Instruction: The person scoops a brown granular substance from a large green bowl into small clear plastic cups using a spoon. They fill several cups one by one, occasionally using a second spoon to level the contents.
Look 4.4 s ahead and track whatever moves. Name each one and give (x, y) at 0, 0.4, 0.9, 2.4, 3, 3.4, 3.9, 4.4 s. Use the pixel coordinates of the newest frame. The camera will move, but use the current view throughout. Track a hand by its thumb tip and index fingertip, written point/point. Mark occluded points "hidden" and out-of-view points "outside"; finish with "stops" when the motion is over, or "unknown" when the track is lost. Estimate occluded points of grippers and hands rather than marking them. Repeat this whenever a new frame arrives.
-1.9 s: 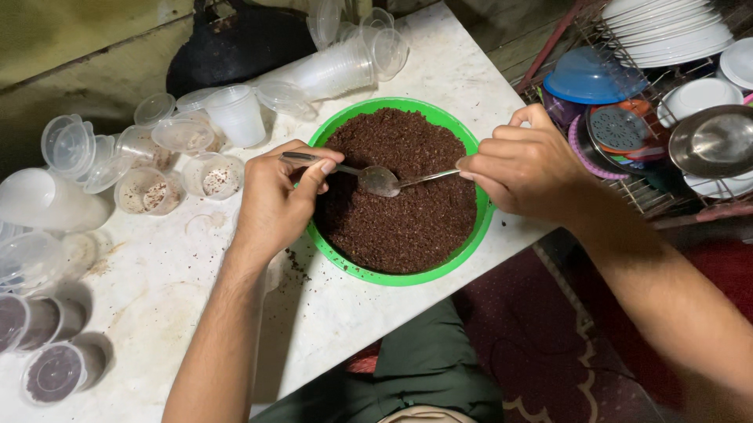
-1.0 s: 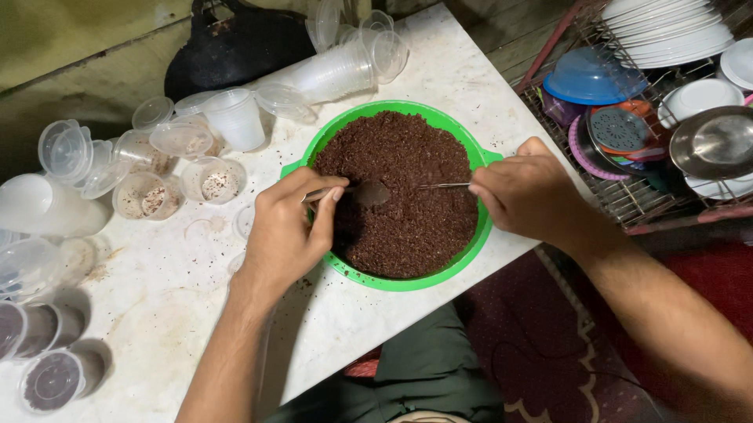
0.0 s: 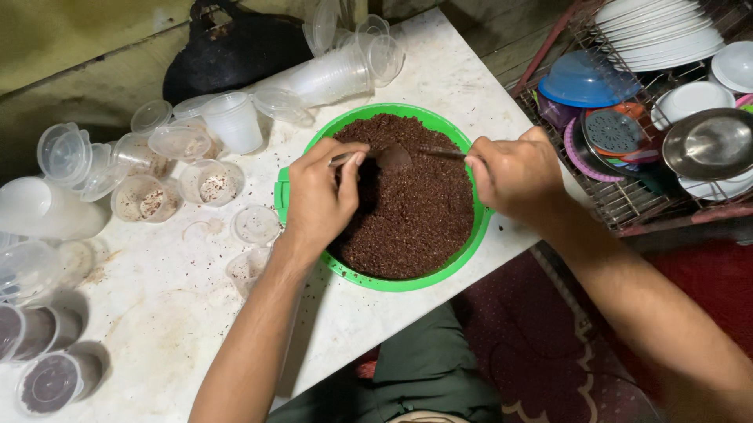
metal spoon: (368, 155) (345, 177) (339, 209) (357, 197) (354, 185) (349, 181) (353, 183) (379, 219)
long metal tweezers: (454, 155) (457, 172) (464, 204) (447, 205) (441, 197) (441, 197) (440, 195) (460, 180)
left hand: (358, 152)/(370, 149) (336, 175)/(348, 171) (320, 207)/(336, 201) (350, 192)/(365, 190) (339, 178)/(354, 173) (331, 176)/(346, 170) (339, 178)/(352, 172) (368, 243)/(384, 240)
right hand: (472, 158)/(480, 163) (473, 174)/(481, 179) (490, 211)/(490, 210) (470, 194)/(486, 209) (462, 199)/(460, 193) (458, 201)/(455, 191) (455, 199)/(452, 191) (480, 189)/(483, 186)

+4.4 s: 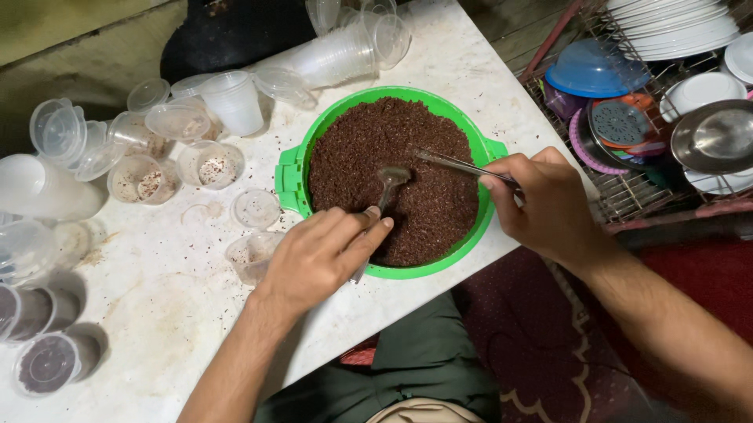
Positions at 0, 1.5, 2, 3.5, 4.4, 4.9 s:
metal spoon: (382, 206) (383, 213) (375, 210) (369, 208) (346, 177) (348, 153)
long metal tweezers: (466, 168) (442, 198) (454, 188) (451, 184) (441, 189) (480, 160)
left hand: (371, 230)/(387, 227) (380, 243)/(384, 240) (373, 241)/(379, 233) (369, 235)/(375, 231) (321, 179)/(333, 166) (337, 173)/(348, 160)
right hand: (486, 177)/(488, 174) (462, 209)/(460, 203) (475, 208)/(481, 197) (472, 202)/(478, 196) (453, 200)/(462, 197) (497, 175)/(497, 167)

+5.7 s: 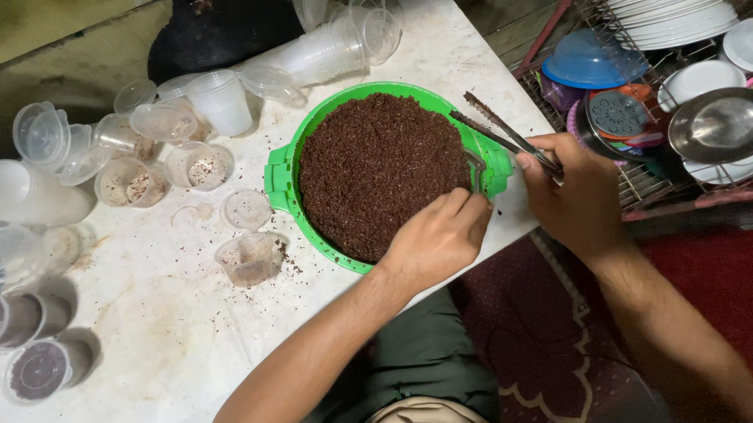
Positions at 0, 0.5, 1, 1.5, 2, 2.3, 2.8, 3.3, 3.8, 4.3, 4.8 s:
metal spoon: (476, 180) (476, 201) (457, 197) stops
long metal tweezers: (508, 137) (501, 144) (472, 162) (354, 237) (324, 260) (347, 248) (369, 221) (368, 216) (362, 228) (394, 211) (387, 220)
small clear cup with hinged lid: (251, 258) (251, 258) (251, 258) (231, 288) (227, 298) (236, 295) (240, 292) (248, 293) (246, 301) (244, 300) (238, 259)
left hand: (481, 216)/(482, 220) (477, 234)/(488, 224) (453, 265)/(457, 260) (269, 285)/(184, 247) (261, 289)/(177, 263) (271, 291)/(187, 260) (272, 298)/(192, 263) (279, 298)/(206, 259) (284, 300)/(215, 259) (282, 302)/(208, 263) (283, 267)/(194, 219)
right hand: (526, 156)/(533, 145) (516, 164)/(520, 155) (487, 174)/(490, 167) (372, 249)/(371, 234) (347, 274)/(341, 260) (363, 259)/(357, 248) (388, 233)/(385, 222) (388, 227)/(382, 215) (380, 239)/(377, 228) (417, 224)/(418, 209) (396, 234)/(414, 233)

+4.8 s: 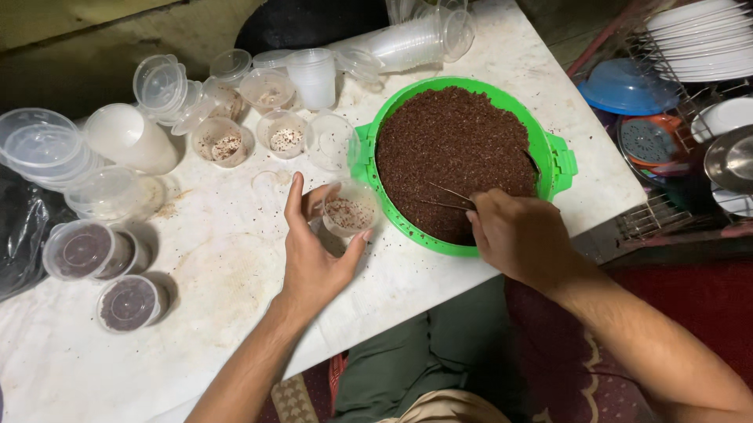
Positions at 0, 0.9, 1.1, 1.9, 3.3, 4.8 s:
long metal tweezers: (461, 201) (460, 201) (469, 195) (466, 185) (374, 254) (460, 181)
small clear cup with hinged lid: (348, 211) (354, 215) (359, 214) (362, 219) (339, 257) (361, 218)
left hand: (367, 232)/(299, 174) (370, 241)/(313, 183) (372, 240)/(325, 182) (375, 241)/(348, 196) (344, 274)/(329, 239) (381, 242)/(345, 200)
right hand: (470, 215)/(485, 216) (477, 209)/(477, 213) (485, 198)/(484, 198) (486, 186)/(479, 193) (403, 267)/(399, 258) (475, 193)/(487, 191)

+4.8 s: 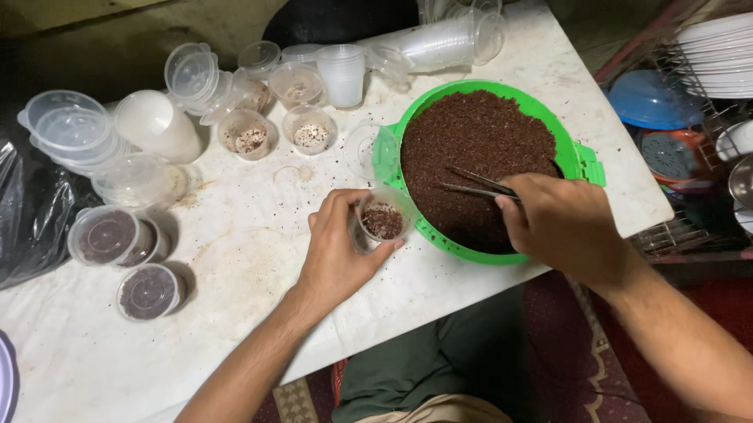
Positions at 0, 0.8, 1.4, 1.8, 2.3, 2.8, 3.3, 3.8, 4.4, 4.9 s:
long metal tweezers: (487, 187) (464, 196) (475, 192) (489, 187) (504, 179) (437, 223) (429, 230) (436, 236) (436, 238) (484, 204)
small clear cup with hinged lid: (384, 219) (390, 216) (389, 215) (397, 198) (417, 179) (389, 224) (390, 225) (394, 230) (398, 233) (389, 226)
left hand: (403, 245)/(369, 200) (403, 240)/(373, 193) (404, 240)/(374, 193) (406, 226)/(381, 178) (422, 209)/(401, 156) (399, 249)/(375, 203) (399, 246)/(376, 206) (403, 250)/(380, 209) (408, 255)/(385, 210) (407, 248)/(375, 203)
right hand: (503, 200)/(514, 199) (474, 204)/(490, 219) (491, 196)/(492, 204) (506, 191)/(492, 196) (524, 181)/(516, 196) (454, 232)/(448, 224) (454, 242)/(442, 233) (460, 246)/(451, 240) (462, 251)/(449, 239) (512, 219)/(508, 206)

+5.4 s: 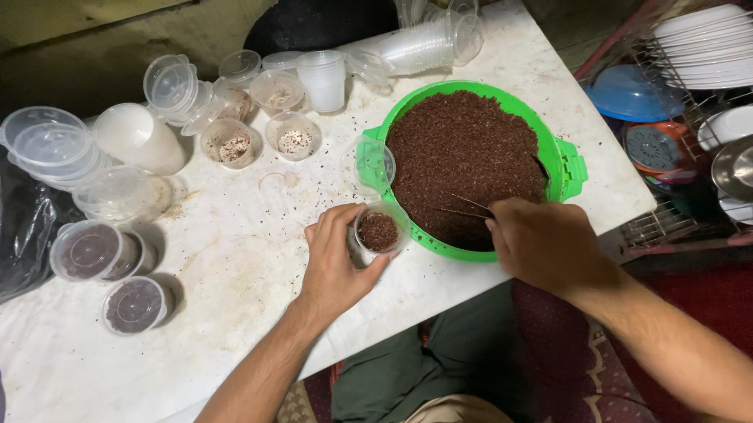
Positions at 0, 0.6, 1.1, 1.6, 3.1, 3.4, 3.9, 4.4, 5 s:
long metal tweezers: (479, 210) (480, 205) (483, 201) (491, 189) (394, 252) (389, 245) (391, 247) (381, 242) (379, 243)
small clear cup with hinged lid: (379, 230) (379, 230) (382, 228) (384, 205) (368, 258) stops
left hand: (392, 252)/(366, 209) (394, 254)/(365, 208) (394, 251)/(367, 205) (399, 230)/(368, 183) (371, 280)/(355, 237) stops
right hand: (492, 224)/(509, 235) (498, 209)/(496, 217) (501, 205)/(493, 210) (510, 193)/(506, 205) (417, 257)/(417, 255) (406, 250)/(394, 235) (387, 253)/(386, 243) (379, 245)/(380, 231) (382, 245)/(376, 230)

